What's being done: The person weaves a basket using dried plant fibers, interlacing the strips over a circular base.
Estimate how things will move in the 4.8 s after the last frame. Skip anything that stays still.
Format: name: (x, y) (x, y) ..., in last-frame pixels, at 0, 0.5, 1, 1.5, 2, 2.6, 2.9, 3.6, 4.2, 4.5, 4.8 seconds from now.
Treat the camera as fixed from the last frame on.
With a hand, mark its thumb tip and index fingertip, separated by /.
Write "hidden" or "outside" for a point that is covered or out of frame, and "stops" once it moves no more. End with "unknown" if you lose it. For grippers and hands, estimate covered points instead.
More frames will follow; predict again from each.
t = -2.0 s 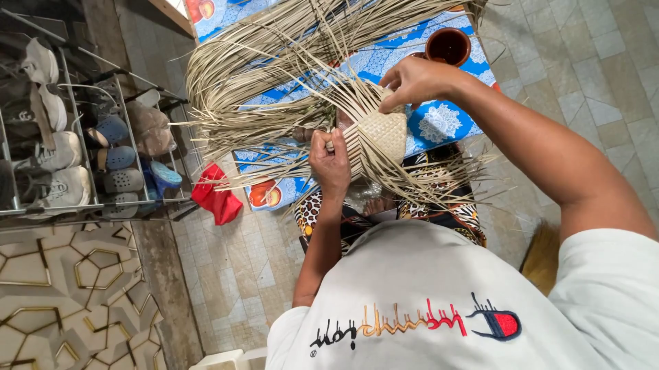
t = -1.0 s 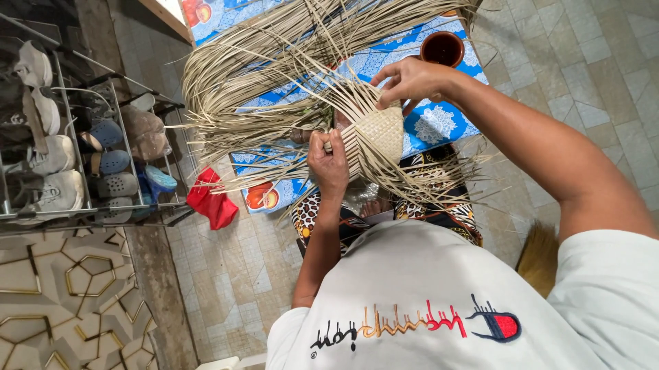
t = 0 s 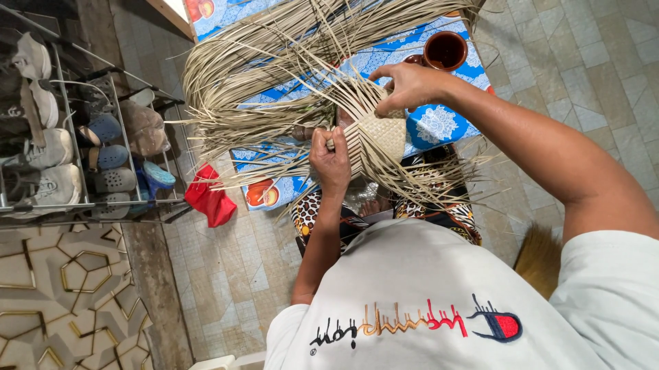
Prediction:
right hand: (378, 115)/(369, 78) (372, 119)/(367, 73) (370, 120)/(365, 76) (367, 123)/(366, 67) (361, 126)/(362, 66) (368, 127)/(353, 70) (365, 139)/(350, 134) (390, 183)/(370, 191) (354, 145)/(373, 145) (372, 152)/(384, 153) (393, 121)/(397, 131)

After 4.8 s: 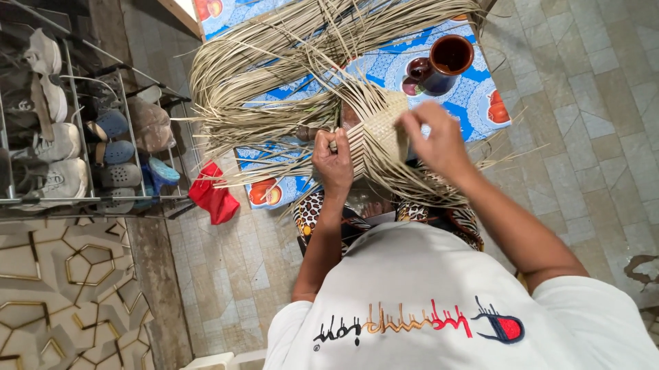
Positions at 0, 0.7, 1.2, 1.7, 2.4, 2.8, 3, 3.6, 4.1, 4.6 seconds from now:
right hand: (399, 120)/(402, 130) (318, 98)/(358, 84) (349, 65)/(354, 65) (411, 110)/(409, 102) (507, 131)/(486, 143) (642, 128)/(606, 59) (436, 149)/(391, 92) (370, 139)/(360, 119) (363, 119)/(368, 116) (367, 124)/(368, 117)

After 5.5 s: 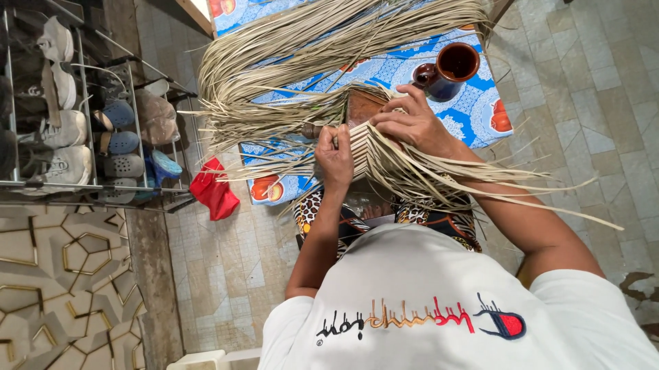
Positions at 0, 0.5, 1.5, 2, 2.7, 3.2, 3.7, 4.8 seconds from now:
left hand: (343, 126)/(344, 143) (342, 128)/(338, 114) (372, 142)/(371, 118) (371, 139)/(367, 116) (369, 139)/(367, 110) (375, 138)/(369, 111) (374, 137)/(372, 112) (383, 133)/(367, 111)
right hand: (374, 136)/(374, 130) (376, 131)/(374, 127) (366, 102)/(368, 107) (371, 123)/(373, 115) (359, 98)/(359, 97) (383, 108)/(383, 108) (380, 108)/(384, 103) (381, 100)/(379, 102)

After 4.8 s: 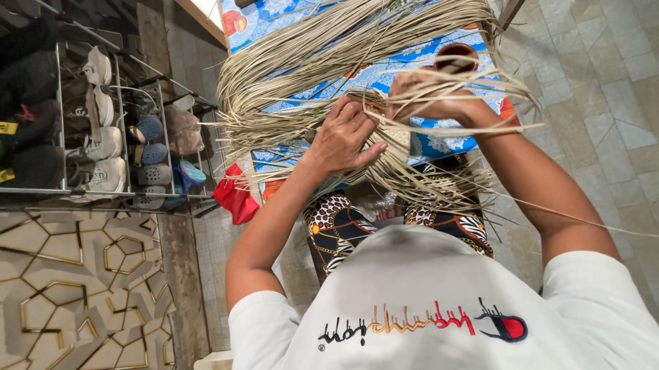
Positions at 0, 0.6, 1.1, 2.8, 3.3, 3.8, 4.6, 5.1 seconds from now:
left hand: (388, 144)/(372, 124) (387, 144)/(377, 117) (391, 142)/(381, 116) (400, 150)/(398, 114) (386, 138)/(387, 121) (383, 136)/(389, 121) (395, 133)/(384, 106) (332, 82)/(314, 85)
right hand: (387, 112)/(385, 114) (384, 96)/(375, 94) (384, 106)/(393, 102) outside (357, 163)/(384, 118) (355, 170)/(382, 123) (353, 180)/(386, 129) (355, 181)/(386, 129)

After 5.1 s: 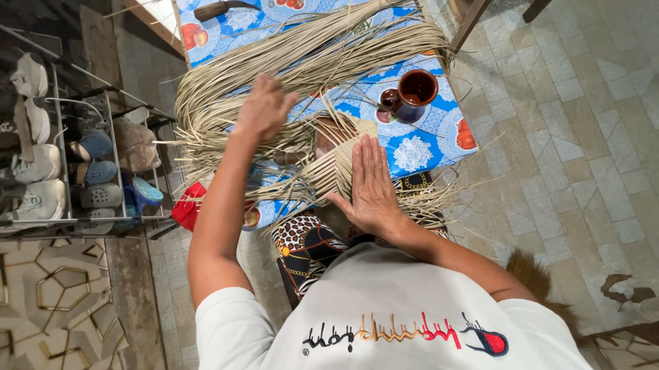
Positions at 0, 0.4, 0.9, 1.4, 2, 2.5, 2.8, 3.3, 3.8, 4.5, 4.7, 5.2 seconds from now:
left hand: (301, 99)/(282, 101) (239, 94)/(228, 76) (377, 196)/(358, 149) (359, 188)/(338, 156) (314, 152)/(310, 164) (301, 149)/(308, 167) (299, 147)/(300, 168) (302, 149)/(303, 168) (302, 150)/(305, 171) (344, 135)/(346, 131) (346, 138)/(349, 137) (330, 156)/(330, 149)
right hand: (326, 196)/(355, 146) (326, 195)/(356, 143) (382, 187)/(373, 177) (351, 138)/(351, 137) (351, 131)/(352, 135) (348, 133)/(353, 132) (346, 130)/(351, 130) (351, 41)/(347, 60) unknown

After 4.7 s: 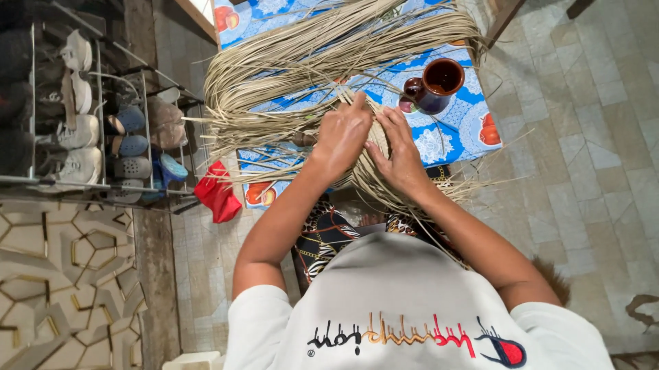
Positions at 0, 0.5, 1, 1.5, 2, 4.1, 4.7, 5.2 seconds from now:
partly woven straw basket: (372, 142) (370, 142) (363, 142) (358, 143) (367, 146) (369, 143) (370, 147) (376, 148)
left hand: (357, 124)/(360, 124) (339, 142)/(340, 135) (334, 136)/(326, 143) (326, 135)/(327, 153) (325, 137)/(327, 157) (327, 139)/(326, 159) (329, 135)/(329, 155) (336, 137)/(335, 158)
right hand: (366, 146)/(377, 116) (367, 146)/(370, 121) (362, 145)/(362, 122) (361, 148)/(359, 124) (403, 158)/(400, 109) unknown

